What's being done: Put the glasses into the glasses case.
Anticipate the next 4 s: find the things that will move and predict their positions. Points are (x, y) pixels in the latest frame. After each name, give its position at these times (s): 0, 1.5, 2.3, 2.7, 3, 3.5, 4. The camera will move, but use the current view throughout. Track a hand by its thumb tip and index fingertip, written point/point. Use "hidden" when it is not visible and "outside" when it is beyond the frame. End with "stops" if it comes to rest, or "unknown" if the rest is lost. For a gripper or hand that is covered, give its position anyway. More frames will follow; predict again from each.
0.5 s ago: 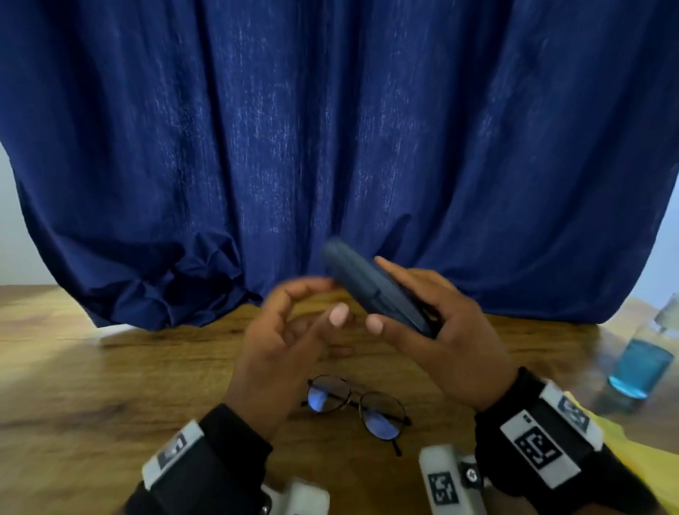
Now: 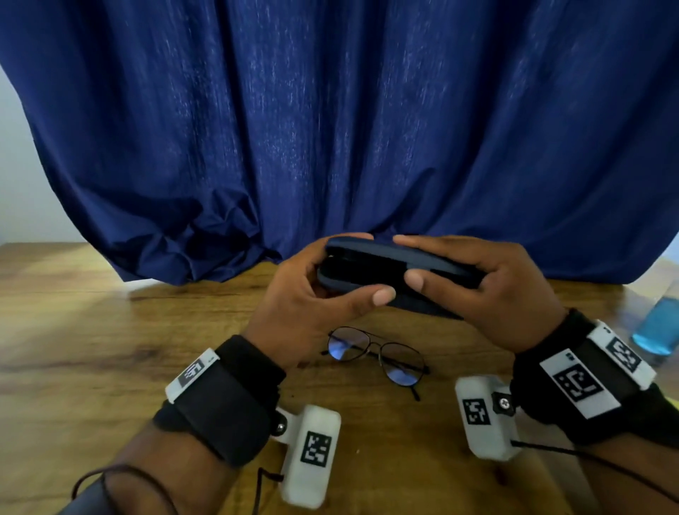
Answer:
dark blue glasses case: (395, 275) (346, 232) (366, 238) (363, 228) (362, 244) (360, 247) (372, 281)
thin-framed eyeglasses: (375, 354) (420, 197) (374, 254) (362, 247) hidden hidden hidden
left hand: (378, 298)/(365, 239) (351, 275)/(303, 194) (371, 286)/(326, 200) (358, 272)/(301, 178) (354, 266)/(314, 195) (346, 260)/(337, 228) (385, 297)/(368, 264)
right hand: (412, 276)/(401, 238) (418, 185)/(422, 191) (365, 245)/(363, 224) (401, 291)/(411, 149) (397, 263)/(390, 207) (393, 271)/(378, 215) (388, 306)/(374, 262)

